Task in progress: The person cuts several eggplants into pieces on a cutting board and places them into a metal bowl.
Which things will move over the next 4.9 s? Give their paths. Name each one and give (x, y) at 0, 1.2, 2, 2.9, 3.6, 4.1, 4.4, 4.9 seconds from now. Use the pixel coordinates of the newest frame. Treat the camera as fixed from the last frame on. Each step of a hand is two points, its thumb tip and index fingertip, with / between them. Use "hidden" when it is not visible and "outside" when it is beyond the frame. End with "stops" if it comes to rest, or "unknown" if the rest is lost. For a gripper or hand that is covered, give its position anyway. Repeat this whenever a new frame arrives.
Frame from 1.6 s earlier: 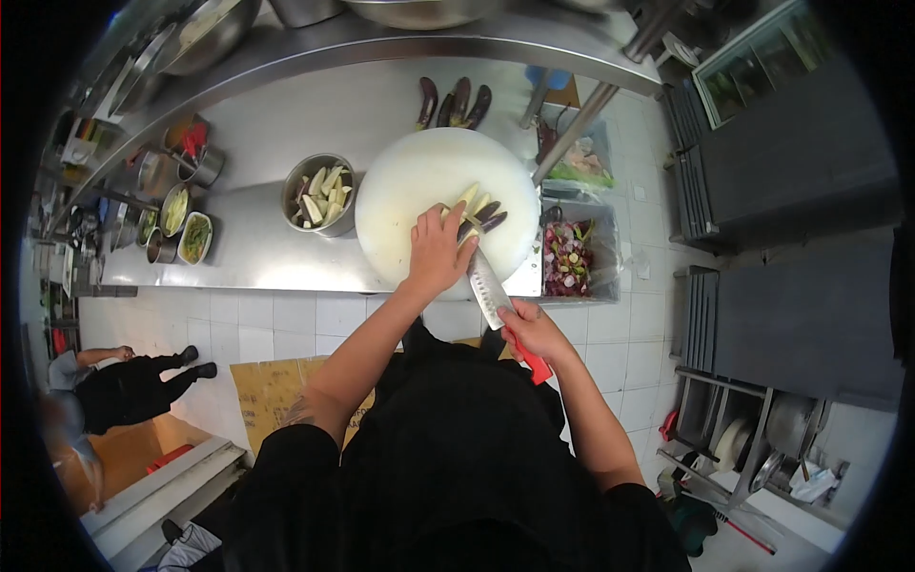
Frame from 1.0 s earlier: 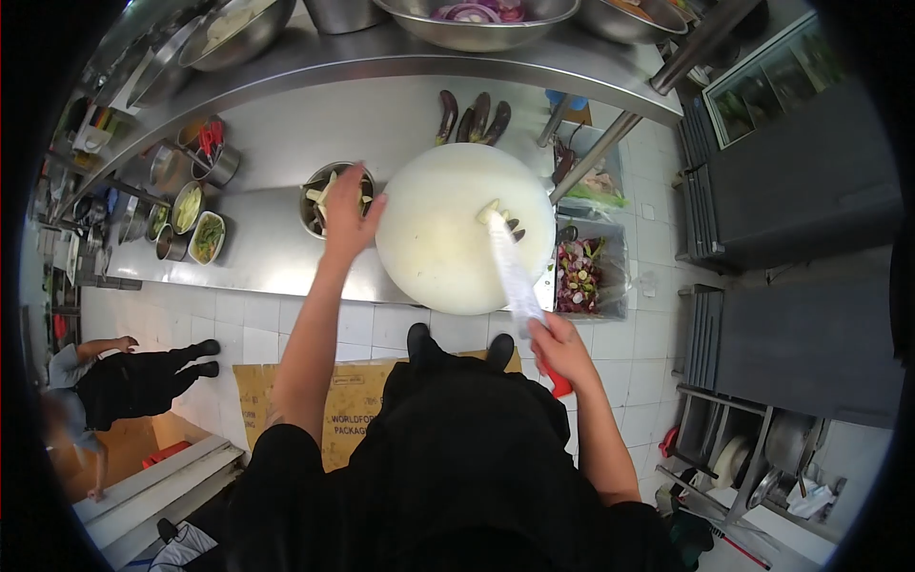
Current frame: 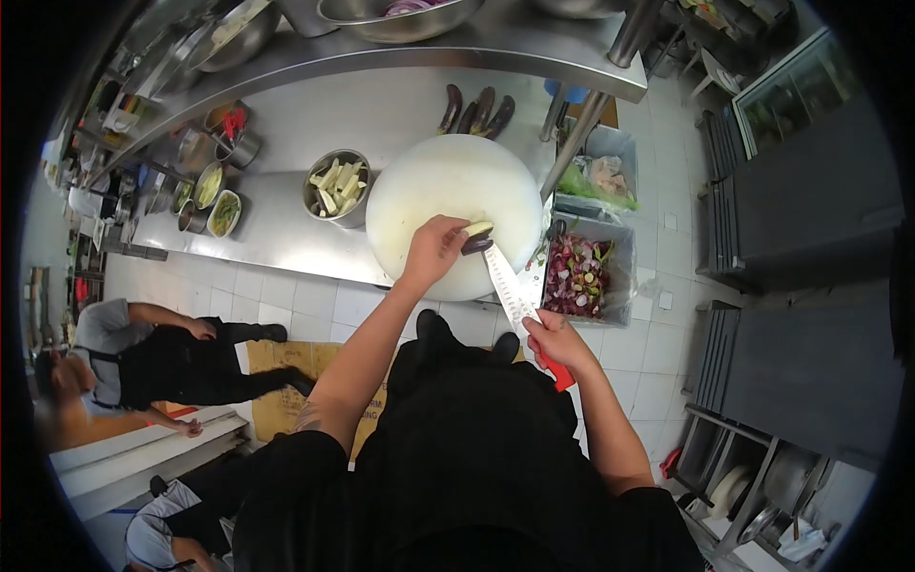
red-handled kitchen knife: (523, 315) (541, 314) (541, 318) (458, 288) (526, 297) (547, 328) (534, 301) (526, 319)
long purple eggplant: (453, 107) (453, 107) (453, 107) (453, 107) (453, 107) (424, 107) (455, 234) (468, 257)
bunch of eggplant pieces: (476, 236) (481, 237) (476, 245) (428, 217) (337, 183) stops
left hand: (462, 235)/(465, 224) (469, 246)/(475, 236) (464, 276)/(468, 259) (423, 231)/(424, 200) (436, 125)/(439, 112) (423, 106)/(424, 101) (419, 249)/(439, 230) (471, 266)/(481, 251)
right hand: (522, 321)/(524, 332) (539, 331)/(542, 349) (540, 334)/(542, 350) (457, 286)/(458, 304) (528, 319)/(541, 330) (547, 352)/(556, 365) (537, 318)/(532, 323) (525, 332)/(519, 342)

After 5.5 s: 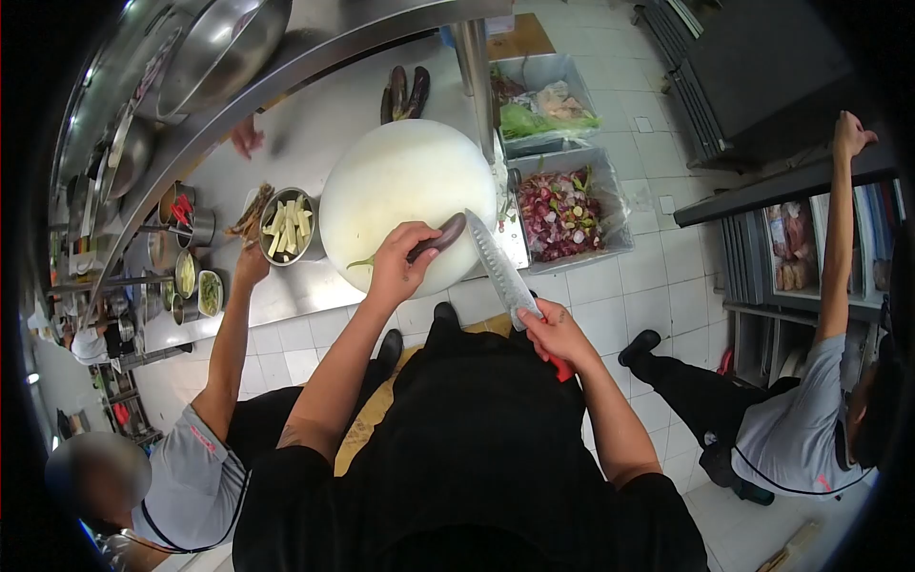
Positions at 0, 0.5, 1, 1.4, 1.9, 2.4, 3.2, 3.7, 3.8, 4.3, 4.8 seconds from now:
red-handled kitchen knife: (515, 293) (489, 220) (487, 234) (482, 240) (472, 254) (463, 272) (523, 280) (518, 285) (522, 291) (502, 265) (474, 240)
long purple eggplant: (430, 245) (440, 233) (442, 215) (441, 216) (442, 210) (438, 210) (418, 222) (433, 241) (435, 242) (433, 242) (434, 232)
left hand: (434, 254)/(436, 235) (448, 241)/(446, 225) (454, 213)/(447, 208) (428, 232)/(427, 222) (416, 245)/(414, 231) (399, 249)/(395, 249) (375, 213)/(374, 209) (446, 249)/(440, 236) (446, 249)/(441, 237) (444, 247)/(437, 234) (442, 237)/(432, 225)
right hand: (519, 311)/(523, 325) (485, 233)/(486, 245) (482, 241)/(486, 253) (479, 249)/(480, 262) (471, 265)/(477, 278) (462, 281)/(474, 296) (525, 295)/(527, 307) (519, 305)/(524, 314) (527, 314)/(535, 323) (505, 280)/(518, 290) (473, 252)/(484, 266)

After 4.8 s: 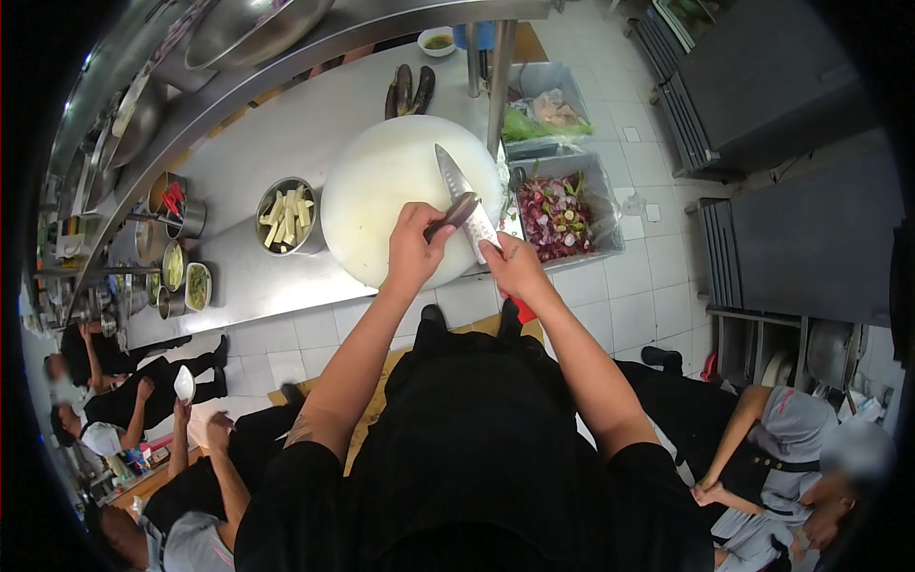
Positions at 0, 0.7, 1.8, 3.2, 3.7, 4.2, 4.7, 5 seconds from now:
red-handled kitchen knife: (482, 233) (486, 233) (465, 266) (502, 232) (478, 258) (461, 241) (449, 267) (447, 271)
long purple eggplant: (443, 223) (455, 206) (446, 203) (415, 224) (410, 224) (409, 221) (399, 233) (397, 235)
left hand: (451, 228)/(441, 216) (444, 222)/(440, 210) (407, 252)/(397, 248) (428, 236)/(416, 201) (414, 243)/(421, 232) (414, 241)/(422, 227) (396, 256)/(399, 245) (395, 255)/(398, 245)
right hand: (481, 244)/(490, 259) (484, 240)/(489, 254) (464, 272)/(472, 287) (515, 254)/(524, 253) (501, 286)/(508, 281) (482, 260)/(487, 256) (481, 295)/(482, 287) (479, 298)/(477, 289)

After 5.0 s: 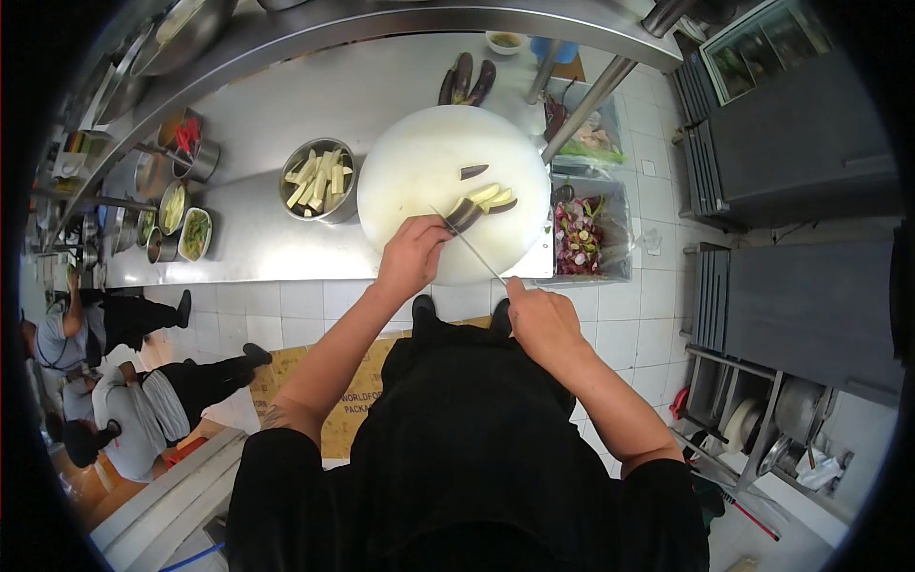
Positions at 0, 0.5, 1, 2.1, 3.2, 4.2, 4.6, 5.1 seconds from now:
red-handled kitchen knife: (493, 273) (484, 265) (483, 293) (568, 302) (520, 294) (516, 285) (551, 300) (515, 284)
long purple eggplant: (446, 226) (427, 235) (426, 232) hidden hidden hidden hidden hidden
bunch of eggplant pieces: hidden (454, 208) (454, 208) (449, 220) (461, 218) (315, 180) stops
bunch of eggplant pieces: (492, 194) (492, 194) (492, 194) (492, 194) (492, 194) (492, 194) (493, 194) (466, 200)
left hand: (439, 245)/(445, 237) (407, 263)/(413, 255) (410, 258)/(415, 251) (440, 244)/(430, 221) (486, 226)/(463, 186) (331, 184)/(305, 152) (493, 196)/(484, 163) (477, 218)/(472, 178)
right hand: (521, 306)/(520, 297) (507, 295)/(512, 288) (510, 316)/(511, 308) (580, 328)/(586, 340) (522, 303)/(521, 312) (523, 304)/(524, 315) (557, 313)/(553, 326) (513, 284)/(510, 294)

